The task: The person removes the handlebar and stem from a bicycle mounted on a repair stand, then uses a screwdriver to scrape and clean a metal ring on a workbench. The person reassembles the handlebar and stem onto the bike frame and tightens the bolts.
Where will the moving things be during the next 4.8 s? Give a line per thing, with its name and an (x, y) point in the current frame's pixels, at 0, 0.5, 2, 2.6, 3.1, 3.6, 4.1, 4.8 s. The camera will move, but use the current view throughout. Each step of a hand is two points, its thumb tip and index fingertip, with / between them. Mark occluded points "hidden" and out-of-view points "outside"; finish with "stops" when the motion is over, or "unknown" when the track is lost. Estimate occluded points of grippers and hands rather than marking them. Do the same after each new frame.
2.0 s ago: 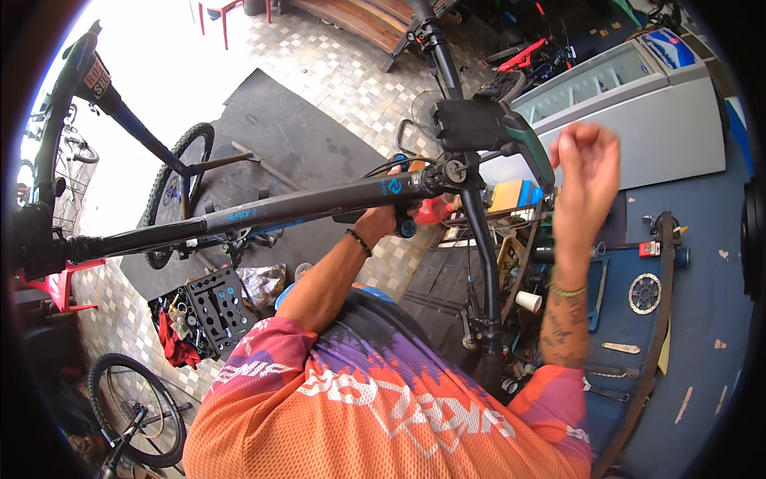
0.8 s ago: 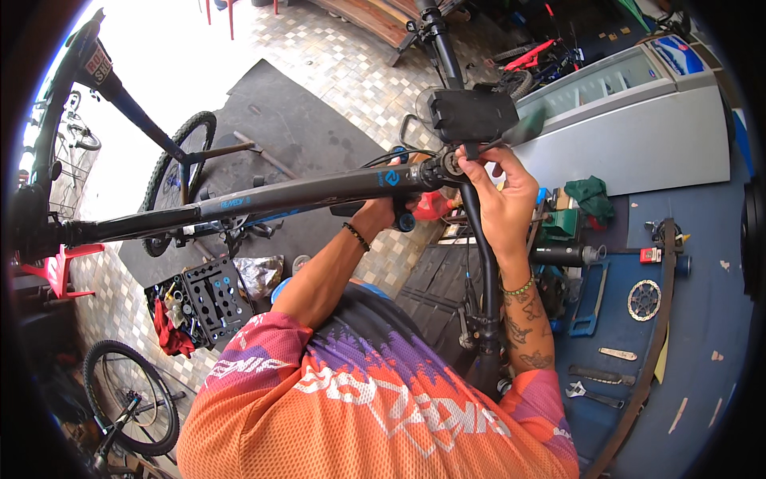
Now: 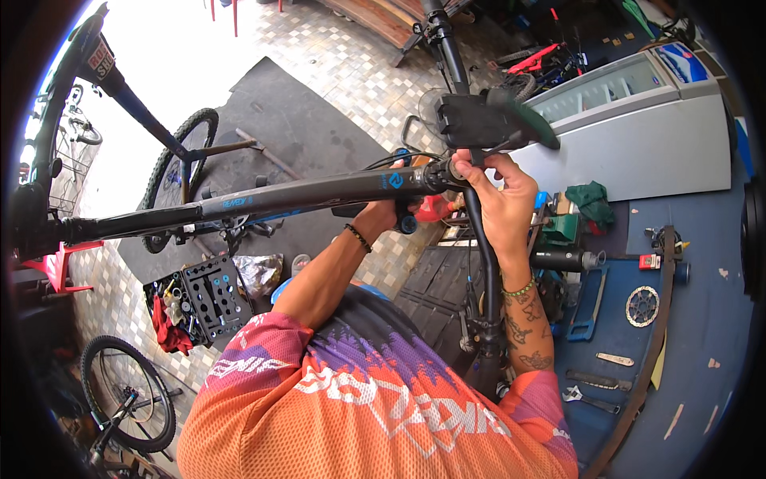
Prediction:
green T-handle hex wrench: (529, 122) (536, 125) (537, 120) (542, 147) (548, 127) (544, 125) (548, 137) (561, 190)
left hand: (401, 158)/(421, 177) (400, 158)/(426, 172) (400, 158)/(419, 178) (400, 158)/(420, 177) (402, 158)/(422, 178) (402, 159)/(421, 176) (402, 158)/(421, 176) (402, 154)/(430, 162)
right hand: (457, 167)/(460, 159) (458, 167)/(462, 158) (461, 168)/(466, 161) (459, 167)/(461, 156) (465, 165)/(467, 160) (459, 165)/(461, 158) (466, 165)/(470, 156) (525, 196)/(519, 189)

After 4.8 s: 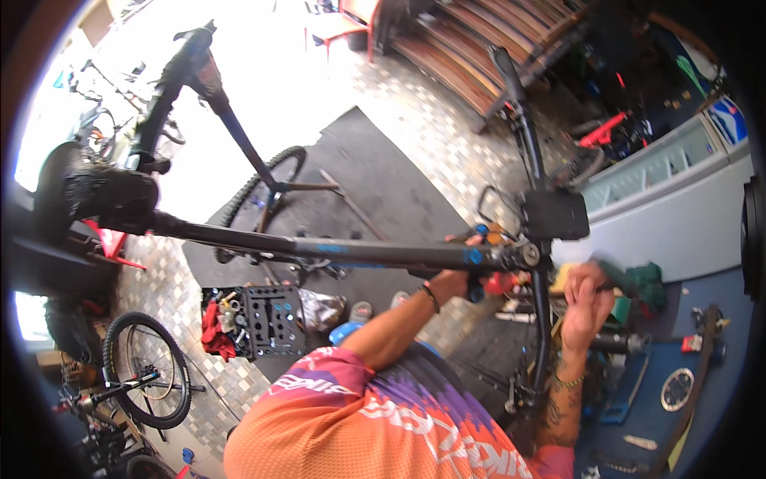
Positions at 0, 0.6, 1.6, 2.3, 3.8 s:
green T-handle hex wrench: (610, 278) hidden (568, 443) (525, 436) hidden
orange suspension fork with black steerer: (479, 269) (475, 264) (462, 267) (452, 272) (442, 266)
left hand: (481, 230)/(504, 240) (479, 232)/(495, 244) (467, 238)/(474, 250) (451, 215)/(452, 233) (436, 217)/(448, 235)
right hand: (580, 283)/(576, 276) (520, 266)/(527, 239) (574, 440)/(587, 439) (521, 439)/(523, 443) unknown

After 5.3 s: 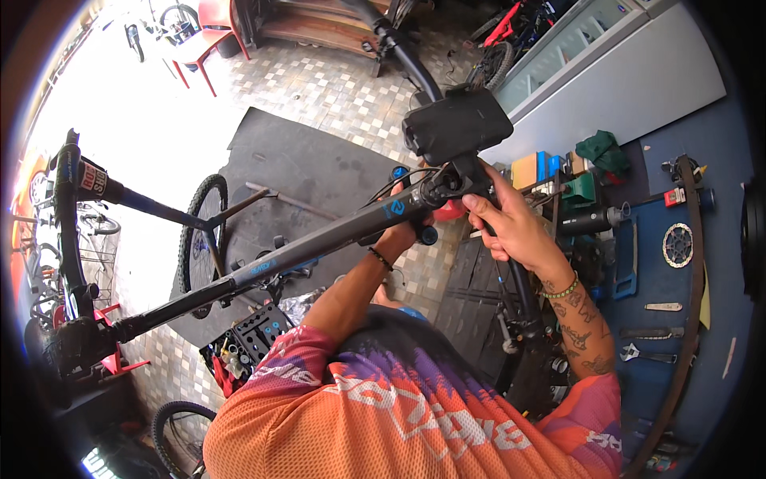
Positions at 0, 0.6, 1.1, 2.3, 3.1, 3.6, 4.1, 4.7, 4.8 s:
black handlebar with stem and phone mount: (472, 170) (485, 159) (482, 192) (396, 247) (364, 234) (361, 211) stops
orange suspension fork with black steerer: (413, 210) (401, 213) (386, 216) (382, 263) (364, 264) stops
black headset cover with spacers: hidden (432, 193) (432, 193) (432, 193) (432, 193) (432, 193) (435, 190) (496, 178) (494, 171)
left hand: (397, 180)/(427, 194) (389, 189)/(404, 193) (378, 205)/(393, 210) (366, 246)/(384, 244) (348, 240)/(373, 238) (335, 234)/(362, 234) (343, 233)/(362, 228) (344, 241)/(357, 237) (344, 242)/(357, 236)
right hand: (466, 202)/(468, 167) (489, 189)/(487, 167) (480, 213)/(475, 198) (397, 252)/(404, 263) (390, 251)/(393, 254) (448, 200)/(460, 179) (433, 210)/(439, 198) (513, 166)/(500, 167) (505, 170)/(494, 172)

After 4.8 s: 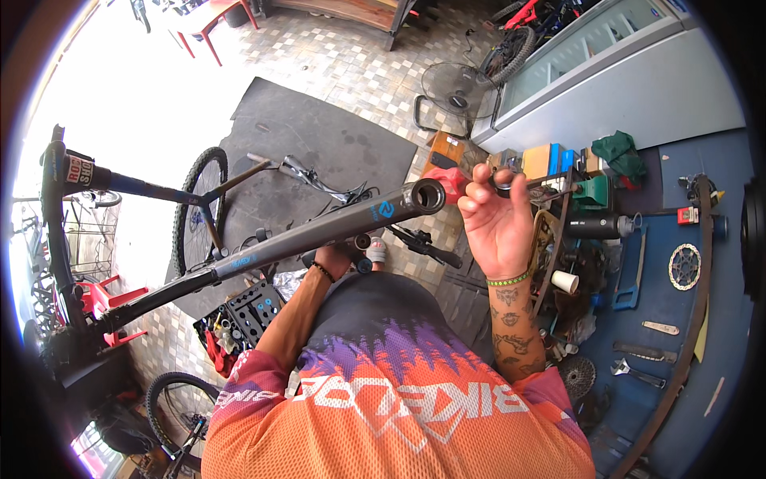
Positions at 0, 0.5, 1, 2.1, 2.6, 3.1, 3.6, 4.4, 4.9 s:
black headset cover with spacers: (503, 181) (439, 173) (436, 172) (439, 169) (448, 170) (440, 188) (431, 169) (437, 188) (482, 174)
metal headset bearing ring: (427, 195) (427, 195) (427, 195) (427, 195) (427, 195) (427, 195) (427, 195) (426, 195) (459, 205)
right hand: (515, 180)/(502, 180) (432, 194)/(443, 187) (433, 194)/(442, 184) (431, 192)/(444, 179) (435, 197)/(451, 186) (432, 212)/(444, 196) (431, 188)/(440, 178) (431, 215)/(444, 198) (455, 220)/(465, 194)

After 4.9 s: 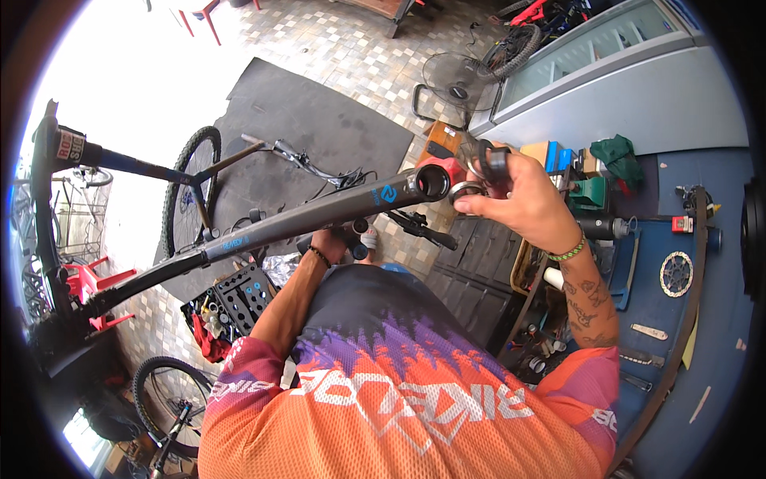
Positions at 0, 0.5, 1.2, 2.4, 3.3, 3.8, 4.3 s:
orange suspension fork with black steerer: (354, 238) (330, 229) (336, 219) (323, 216) (322, 238) (336, 260) (331, 264)
black headset cover with spacers: (493, 164) (484, 292) (493, 404) (473, 384) (496, 357) hidden hidden
metal headset bearing ring: (467, 194) (480, 290) hidden hidden hidden hidden hidden
left hand: (332, 209)/(353, 207) (309, 193)/(341, 204) (305, 180)/(329, 174) (276, 182)/(314, 178) (282, 212)/(316, 205) (300, 238)/(334, 234) (295, 249)/(334, 246)
right hand: (462, 210)/(474, 184) (480, 295)/(474, 300) (505, 403)/(499, 409) (475, 392)/(479, 392) (495, 361)/(506, 358) (432, 241)/(426, 232) (395, 175)/(392, 169)

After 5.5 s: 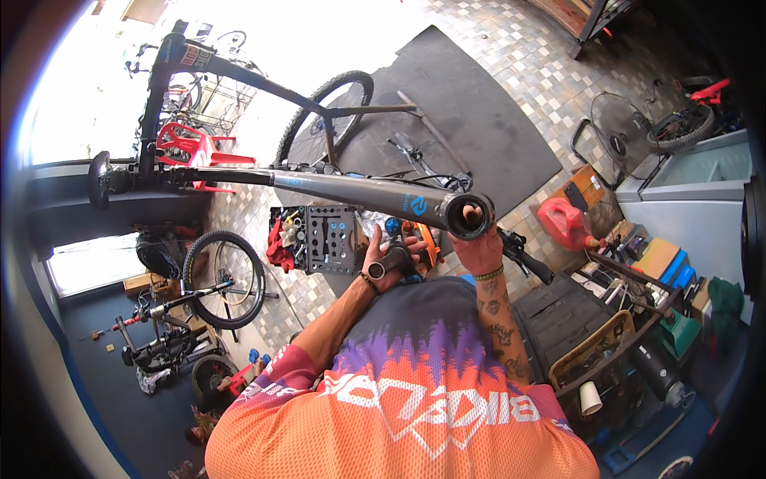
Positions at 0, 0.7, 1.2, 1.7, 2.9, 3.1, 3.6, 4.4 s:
orange suspension fork with black steerer: (399, 254) (405, 248) (419, 239) (423, 230) (436, 218) (437, 221) (417, 228) (427, 249)
metal headset bearing ring: hidden (520, 248) (524, 365) (459, 444) (446, 452) hidden hidden hidden
left hand: (371, 225)/(408, 230) (376, 215)/(417, 229) (396, 199)/(430, 218) (402, 194)/(430, 199) (415, 172)/(449, 190) (411, 174)/(446, 191) (388, 190)/(426, 203) (394, 214)/(425, 224)
right hand: (495, 222)/(478, 206) (517, 251)/(510, 245) (514, 365)/(516, 359) (452, 441)/(451, 440) (454, 459)/(457, 461) (485, 457)/(489, 461) (566, 418)/(563, 420) (576, 434)/(574, 433)

